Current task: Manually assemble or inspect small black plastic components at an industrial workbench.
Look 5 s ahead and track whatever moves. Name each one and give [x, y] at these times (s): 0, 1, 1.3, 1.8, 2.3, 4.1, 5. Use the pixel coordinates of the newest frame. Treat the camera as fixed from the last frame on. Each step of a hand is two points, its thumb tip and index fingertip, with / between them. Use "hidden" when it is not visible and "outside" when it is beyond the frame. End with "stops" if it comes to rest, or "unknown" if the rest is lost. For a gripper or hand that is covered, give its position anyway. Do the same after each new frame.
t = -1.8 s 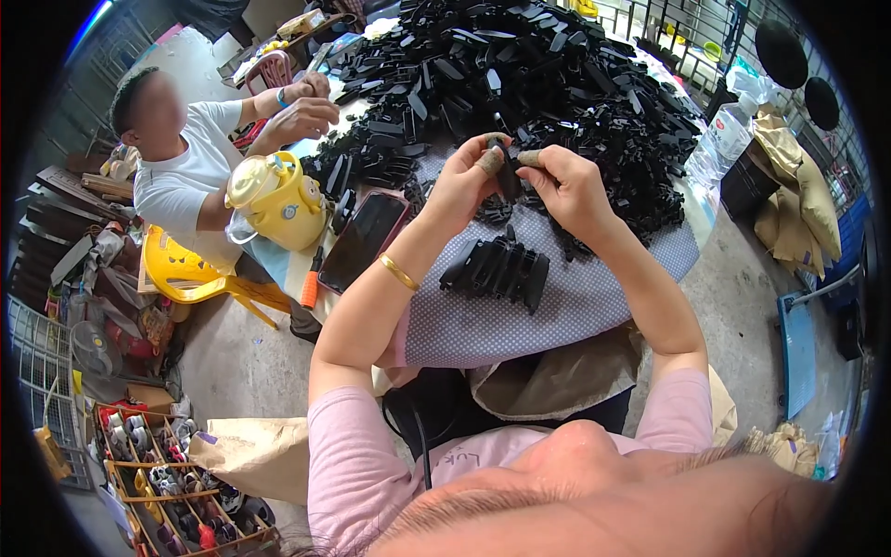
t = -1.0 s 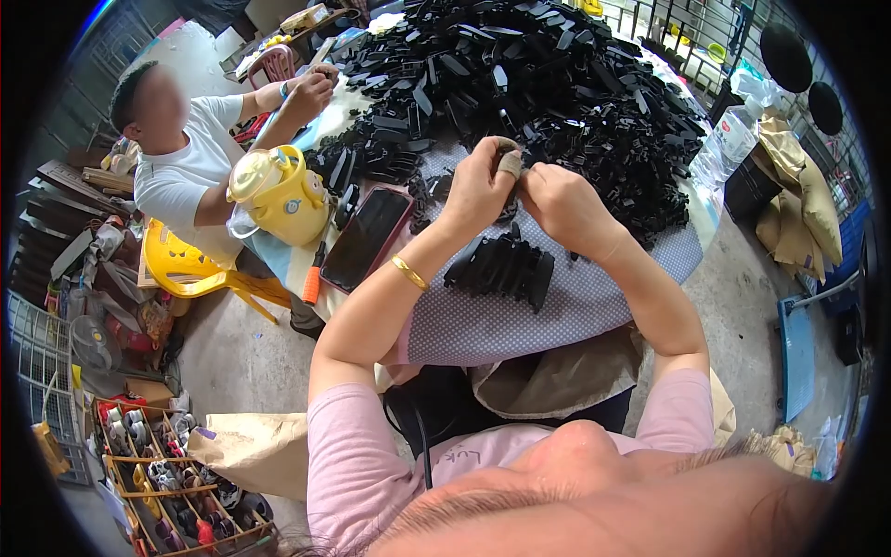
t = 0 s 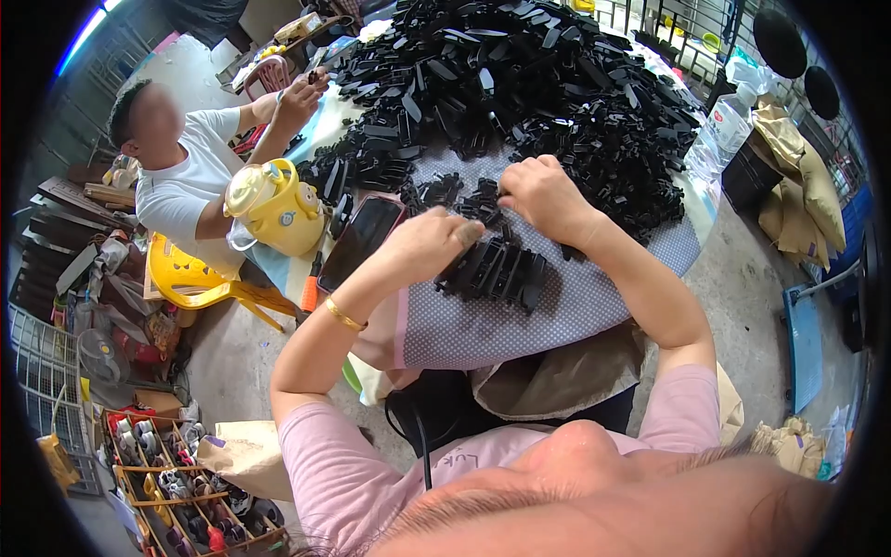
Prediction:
oblong black plastic shell: hidden hidden [491, 144] [499, 169] [496, 186] hidden hidden
oblong black plastic shell: hidden hidden hidden hidden hidden [502, 163] [480, 165]
left hand: [474, 223]/[456, 230] [485, 155]/[486, 135] [489, 163]/[486, 144] [485, 144]/[500, 150] [496, 149]/[487, 159] [495, 160]/[504, 155] [486, 157]/[472, 153]
right hand: [505, 201]/[507, 190] [532, 157]/[525, 148] [522, 154]/[514, 141] [515, 170]/[515, 159] [506, 199]/[515, 196] [520, 168]/[519, 152] [506, 208]/[502, 194]

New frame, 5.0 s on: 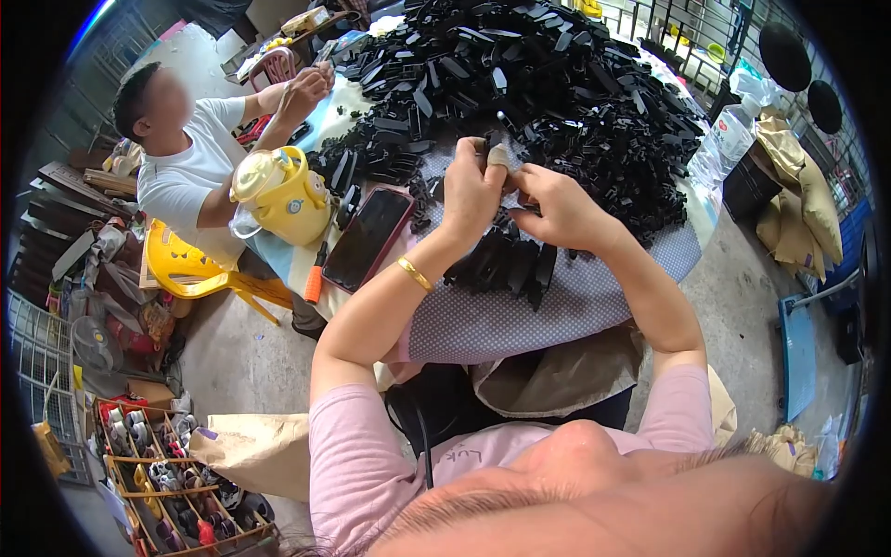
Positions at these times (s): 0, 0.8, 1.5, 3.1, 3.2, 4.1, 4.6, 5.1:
oblong black plastic shell: [490, 162] [459, 245] [459, 245] [459, 245] [459, 245] hidden hidden hidden
oblong black plastic shell: hidden hidden [511, 163] [456, 244] [456, 244] [456, 244] [456, 244] hidden
left hand: [497, 154]/[482, 150] [455, 137]/[465, 125] [508, 162]/[511, 150] [473, 154]/[449, 160] [475, 131]/[448, 138] [499, 151]/[506, 146] stops
right hand: [515, 205]/[512, 191] [532, 167]/[529, 152] [525, 167]/[517, 155] [525, 200]/[523, 189] [524, 201]/[521, 192] [527, 162]/[521, 139] [529, 164]/[528, 148] [530, 170]/[531, 156]

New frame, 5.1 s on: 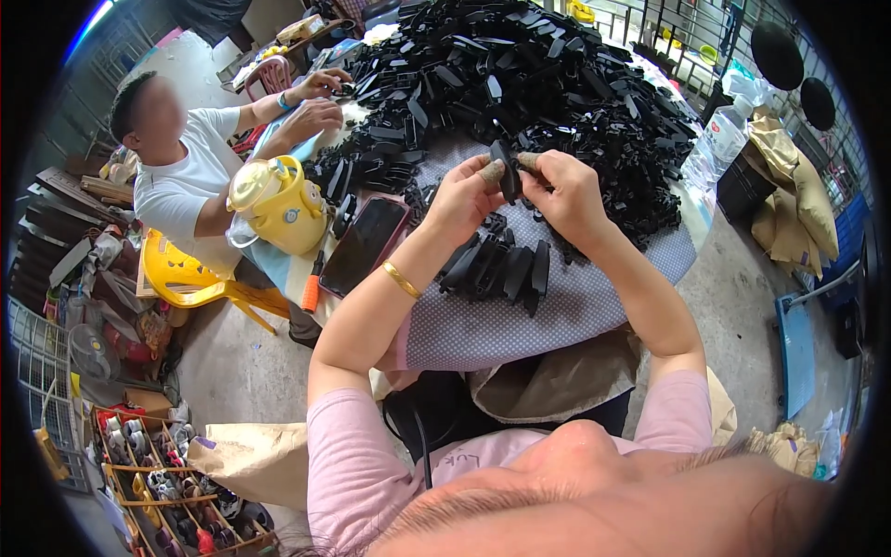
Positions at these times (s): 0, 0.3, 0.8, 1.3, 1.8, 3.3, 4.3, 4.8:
batch of assembled black plastic parts: [496, 269] [496, 269] [496, 269] [496, 269] [496, 269] [496, 269] [496, 269] [489, 293]
oblong black plastic shell: [507, 173] [503, 173] [486, 166] [461, 255] [453, 248] [453, 248] hidden hidden
oblong black plastic shell: hidden hidden hidden hidden hidden [508, 171] [473, 165] hidden
left hand: [494, 161]/[505, 157] [501, 163]/[497, 158] [490, 162]/[475, 158] [473, 234]/[472, 230] [481, 143]/[489, 134] [505, 169]/[514, 157] [471, 145]/[470, 148] [488, 301]/[471, 269]
right hand: [525, 177]/[525, 163] [520, 184]/[522, 178] [505, 225]/[508, 210] [536, 220]/[541, 211] [514, 192]/[527, 181] [527, 172]/[524, 159] [504, 234]/[497, 209] [507, 331]/[491, 298]

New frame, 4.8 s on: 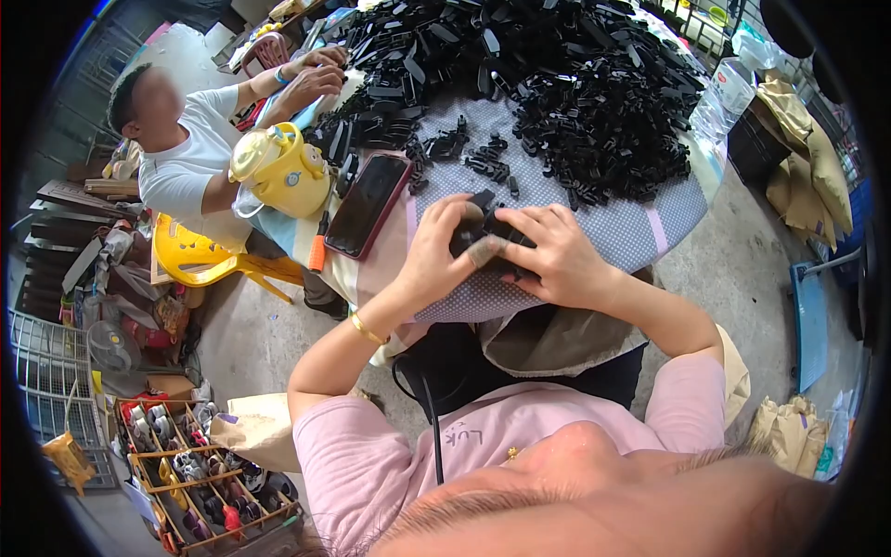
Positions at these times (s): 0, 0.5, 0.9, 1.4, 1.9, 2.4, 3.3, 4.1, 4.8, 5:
batch of assembled black plastic parts: [493, 240] [578, 305] hidden hidden hidden hidden hidden hidden hidden hidden
oblong black plastic shell: hidden hidden hidden hidden hidden hidden [516, 98] [489, 107] [504, 115] [504, 115]
left hand: [494, 249]/[476, 218] [562, 344]/[565, 307] [551, 361]/[574, 342] [521, 194]/[529, 171] [492, 38]/[481, 26] [534, 47]/[522, 18] [504, 129]/[498, 91] [486, 106]/[506, 112] [504, 111]/[517, 108] [501, 111]/[518, 110]
right hand: [515, 280]/[497, 246] [584, 344]/[577, 337] [596, 331]/[593, 301] [560, 195]/[553, 151] [521, 141]/[521, 121] [524, 141]/[528, 125] [532, 116]/[536, 105] [522, 113]/[517, 99] [533, 134]/[530, 117] [536, 128]/[527, 113]

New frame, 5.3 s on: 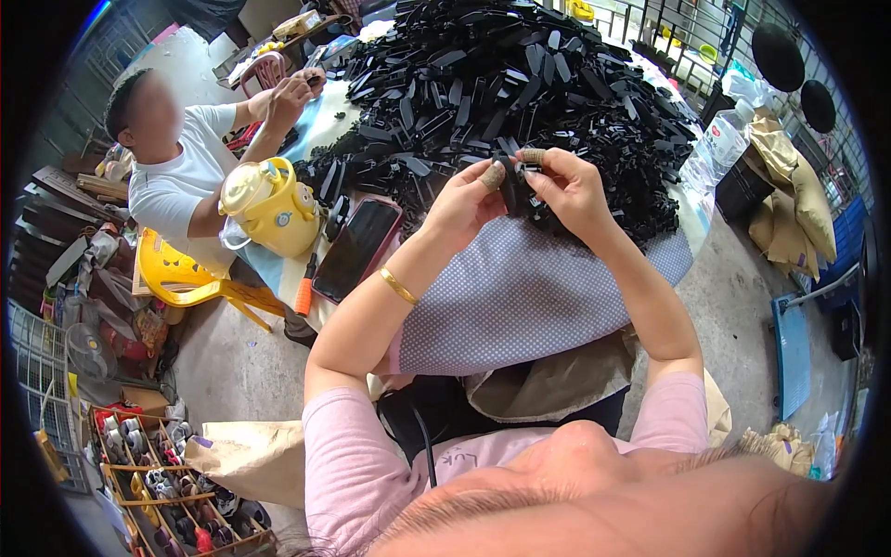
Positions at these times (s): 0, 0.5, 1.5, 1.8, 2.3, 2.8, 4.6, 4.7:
oblong black plastic shell: [508, 185] [507, 188] [546, 293] stops
left hand: [493, 162]/[510, 162] [494, 162]/[508, 163] [531, 225]/[510, 224] [511, 191]/[502, 176] [496, 161]/[515, 166] [497, 163]/[519, 165] [486, 162]/[518, 181] [490, 164]/[519, 182]
right hand: [529, 177]/[519, 159] [524, 185]/[518, 167] [541, 202]/[541, 186] [531, 209]/[537, 196] [536, 175]/[531, 153] [539, 171]/[533, 153] [545, 209]/[540, 194] [544, 215]/[539, 200]

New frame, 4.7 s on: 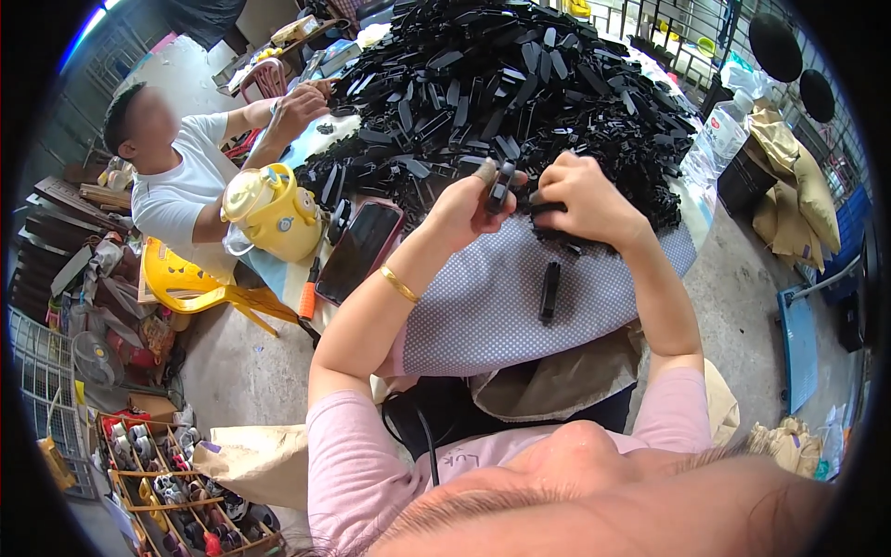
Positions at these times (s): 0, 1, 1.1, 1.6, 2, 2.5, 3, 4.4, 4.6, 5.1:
oblong black plastic shell: [500, 187] [526, 276] stops
oblong black plastic shell: hidden hidden [464, 153] [484, 165] [507, 185] [510, 183] [509, 190] [509, 272] stops
oblong black plastic shell: hidden hidden hidden hidden hidden hidden hidden [504, 183] [490, 153] [506, 171]
left hand: [490, 163]/[519, 181] [481, 171]/[482, 152] [475, 159]/[475, 140] [490, 174]/[495, 161] [501, 170]/[512, 157] [496, 164]/[511, 157] [497, 166]/[508, 161] [498, 195]/[493, 174] [492, 171]/[488, 149] [509, 185]/[507, 164]
right hand: [545, 213]/[540, 198] [542, 226]/[541, 214] [535, 225]/[535, 213] [536, 164]/[533, 159] [538, 162]/[520, 158] [529, 173]/[521, 159] [524, 191]/[522, 179] [538, 179]/[541, 167] [537, 166]/[530, 148] [532, 172]/[528, 159]

